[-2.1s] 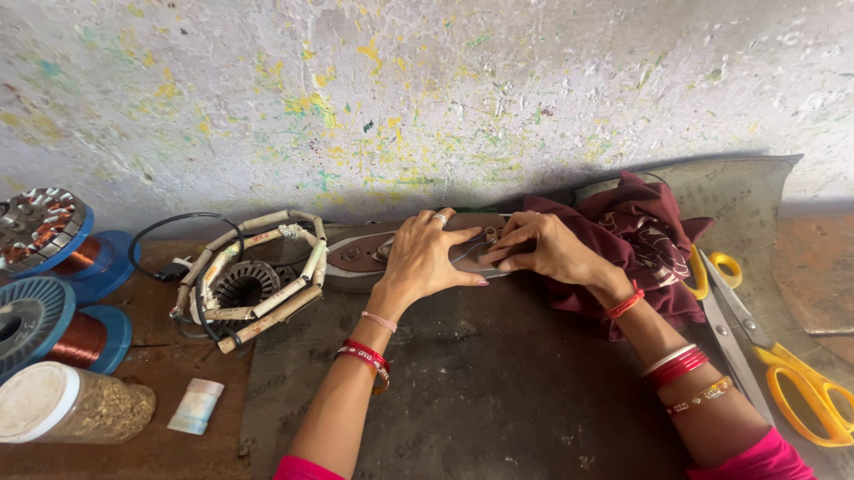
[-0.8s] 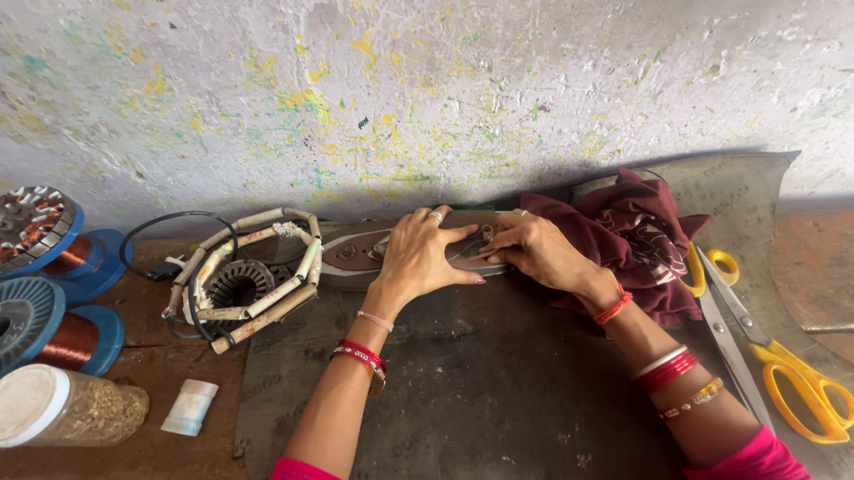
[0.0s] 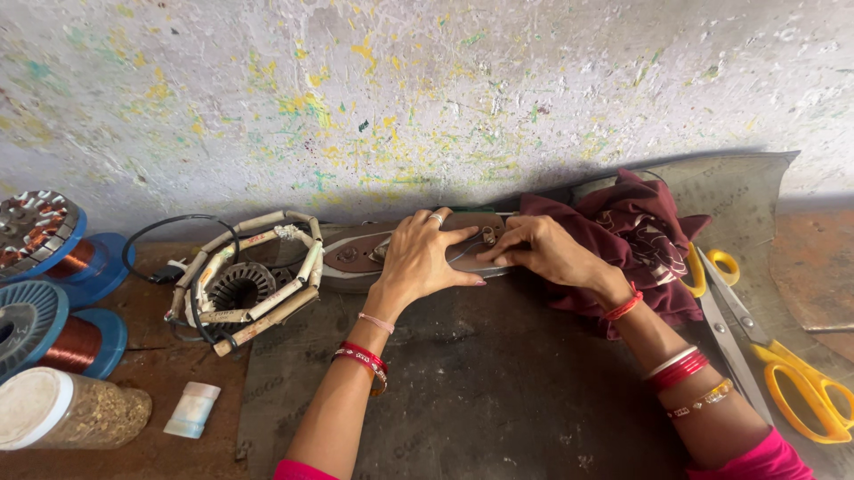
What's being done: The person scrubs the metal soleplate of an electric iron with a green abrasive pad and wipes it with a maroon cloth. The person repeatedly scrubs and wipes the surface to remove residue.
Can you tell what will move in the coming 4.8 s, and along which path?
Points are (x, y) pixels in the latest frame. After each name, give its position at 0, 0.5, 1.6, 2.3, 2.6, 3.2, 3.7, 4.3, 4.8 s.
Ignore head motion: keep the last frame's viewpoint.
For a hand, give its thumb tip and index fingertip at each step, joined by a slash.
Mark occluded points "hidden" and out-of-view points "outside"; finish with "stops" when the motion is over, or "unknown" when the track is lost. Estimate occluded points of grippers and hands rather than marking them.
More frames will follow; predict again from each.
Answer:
small folded brown-green abrasive pad: (494, 257) (502, 256) (506, 247) (482, 258) (506, 245) (500, 251) (526, 204) (509, 214) (514, 226)
right hand: (500, 262)/(484, 253) (510, 261)/(494, 250) (512, 250)/(500, 242) (490, 264)/(477, 253) (511, 250)/(500, 241) (505, 256)/(492, 248) (522, 215)/(525, 199) (504, 223)/(509, 197) (511, 223)/(511, 215)

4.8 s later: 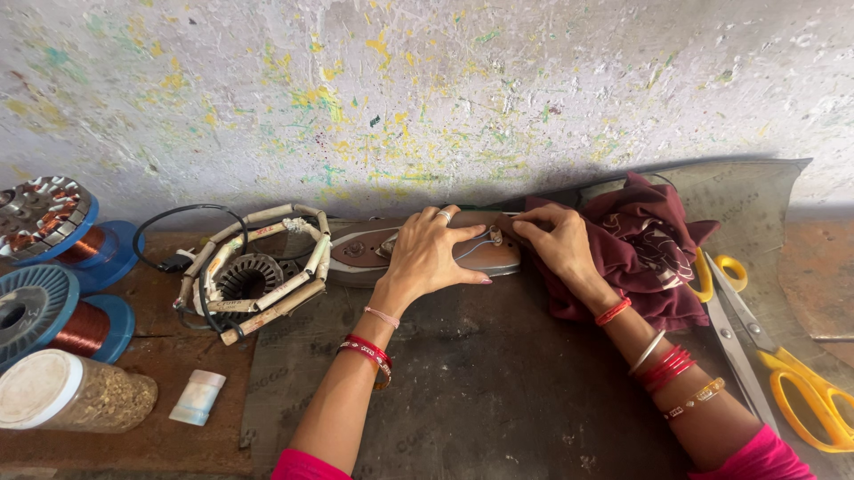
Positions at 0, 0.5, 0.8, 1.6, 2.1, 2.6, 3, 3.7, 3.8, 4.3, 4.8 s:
small folded brown-green abrasive pad: (523, 227) (524, 254) (512, 241) (515, 254) (515, 258) (517, 261) (509, 212) (511, 243) (516, 259) (513, 231) (508, 215)
right hand: (521, 223)/(521, 215) (514, 235)/(519, 216) (507, 221)/(512, 207) (511, 231)/(516, 222) (512, 231)/(517, 225) (512, 234)/(518, 228) (503, 203)/(511, 197) (506, 222)/(515, 214) (511, 231)/(518, 223) (508, 223)/(518, 214) (503, 211)/(510, 201)

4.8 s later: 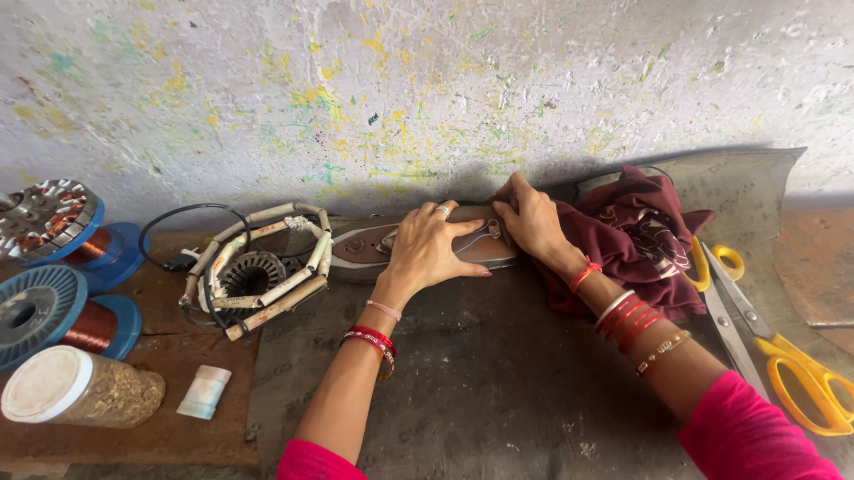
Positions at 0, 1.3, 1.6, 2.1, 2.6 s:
small folded brown-green abrasive pad: (503, 208) (503, 200) (518, 259) (507, 214) (535, 232)
right hand: (498, 204)/(506, 194) (496, 194)/(505, 186) (512, 233)/(520, 224) (501, 206)/(510, 196) (539, 209)/(542, 194)

